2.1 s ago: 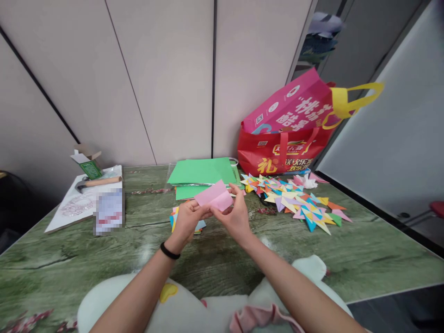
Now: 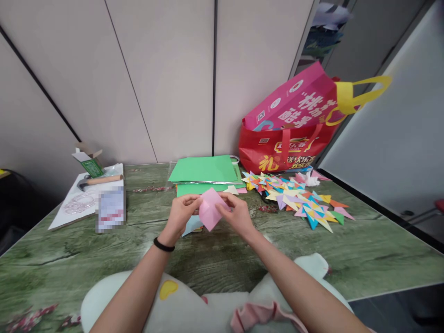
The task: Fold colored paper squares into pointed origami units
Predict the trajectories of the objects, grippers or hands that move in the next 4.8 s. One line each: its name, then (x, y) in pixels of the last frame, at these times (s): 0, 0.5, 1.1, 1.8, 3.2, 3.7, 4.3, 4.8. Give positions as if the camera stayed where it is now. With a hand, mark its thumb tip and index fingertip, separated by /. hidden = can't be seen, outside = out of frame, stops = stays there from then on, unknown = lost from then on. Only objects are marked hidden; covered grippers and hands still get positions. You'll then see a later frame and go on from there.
pink paper square: (211, 209) (211, 213) (207, 213) (208, 220) (208, 217) (208, 220) stops
left hand: (206, 200)/(204, 200) (209, 201)/(209, 202) (208, 199)/(209, 201) (211, 204)/(211, 206) (209, 202)/(211, 206) (211, 201)/(211, 208) (214, 203)/(210, 214) (215, 207)/(210, 216)
right hand: (218, 205)/(214, 196) (218, 203)/(213, 196) (214, 209)/(206, 200) (213, 207)/(206, 201) (211, 208)/(215, 205) (211, 213)/(215, 209) stops

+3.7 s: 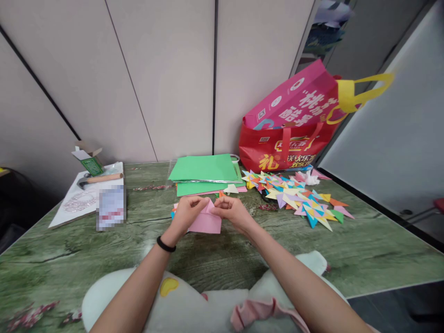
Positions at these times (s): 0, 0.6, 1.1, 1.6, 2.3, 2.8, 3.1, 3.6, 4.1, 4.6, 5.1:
pink paper square: (207, 219) (210, 219) (210, 220) (210, 220) (212, 222) (213, 223) (214, 222) (213, 222) (213, 223) (213, 223) (214, 227)
left hand: (211, 200)/(211, 207) (214, 202)/(210, 213) (214, 206)/(210, 215) (215, 208)/(210, 216) (218, 211)/(208, 220) (219, 212)/(207, 221) (219, 211)/(209, 221) (219, 211)/(209, 220) (220, 212)/(209, 221) (219, 212)/(208, 220) (222, 217)/(210, 225)

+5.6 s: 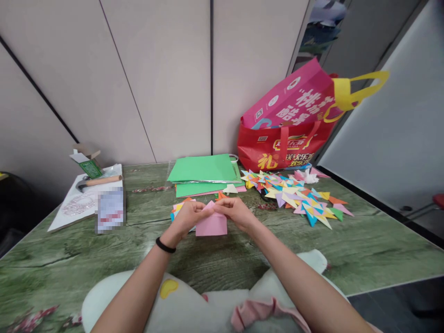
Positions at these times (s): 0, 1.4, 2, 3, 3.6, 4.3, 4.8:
pink paper square: (212, 221) (214, 224) (212, 219) (210, 219) (198, 201) (208, 213) (205, 208)
left hand: (216, 211)/(210, 219) (220, 215)/(209, 221) (215, 209)/(208, 216) (213, 209)/(207, 215) (197, 193)/(192, 200) (209, 201)/(211, 202) (205, 198)/(205, 200)
right hand: (213, 208)/(213, 209) (213, 204)/(216, 210) (212, 204)/(216, 209) (216, 207)/(216, 212) (219, 199)/(219, 201) (217, 207)/(211, 205) (216, 207)/(211, 204)

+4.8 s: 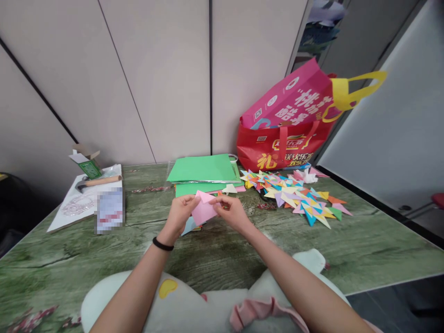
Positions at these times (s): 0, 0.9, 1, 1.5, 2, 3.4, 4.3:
pink paper square: (204, 208) (200, 205) (201, 206) (201, 209) (200, 195) (210, 202) (210, 196)
left hand: (204, 198)/(204, 200) (199, 195)/(196, 196) (199, 196)/(196, 196) (200, 200)/(193, 197) (197, 196)/(192, 195) (213, 209)/(214, 210) (205, 199)/(201, 201)
right hand: (215, 207)/(210, 204) (218, 214)/(205, 207) (214, 215)/(204, 208) (211, 215)/(205, 208) (212, 210)/(207, 206) (219, 202)/(219, 199) (217, 201)/(223, 189)

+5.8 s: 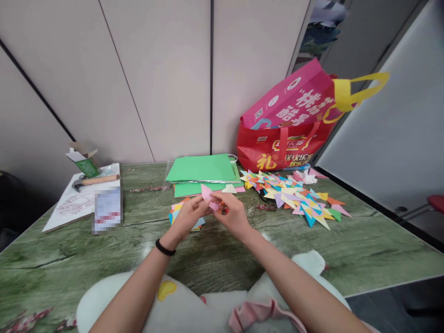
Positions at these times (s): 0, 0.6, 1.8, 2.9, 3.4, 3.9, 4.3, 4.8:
pink paper square: (209, 197) (204, 200) (210, 191) (210, 188) (209, 189) (211, 189) stops
left hand: (213, 202)/(217, 202) (203, 201)/(197, 195) (207, 206)/(207, 195) (204, 200)/(204, 193) (206, 200)/(205, 199) (206, 200)/(206, 199) stops
right hand: (216, 209)/(209, 196) (212, 209)/(207, 208) (209, 204)/(211, 203) (211, 196)/(212, 201) (210, 199)/(211, 201) (211, 199)/(213, 203) stops

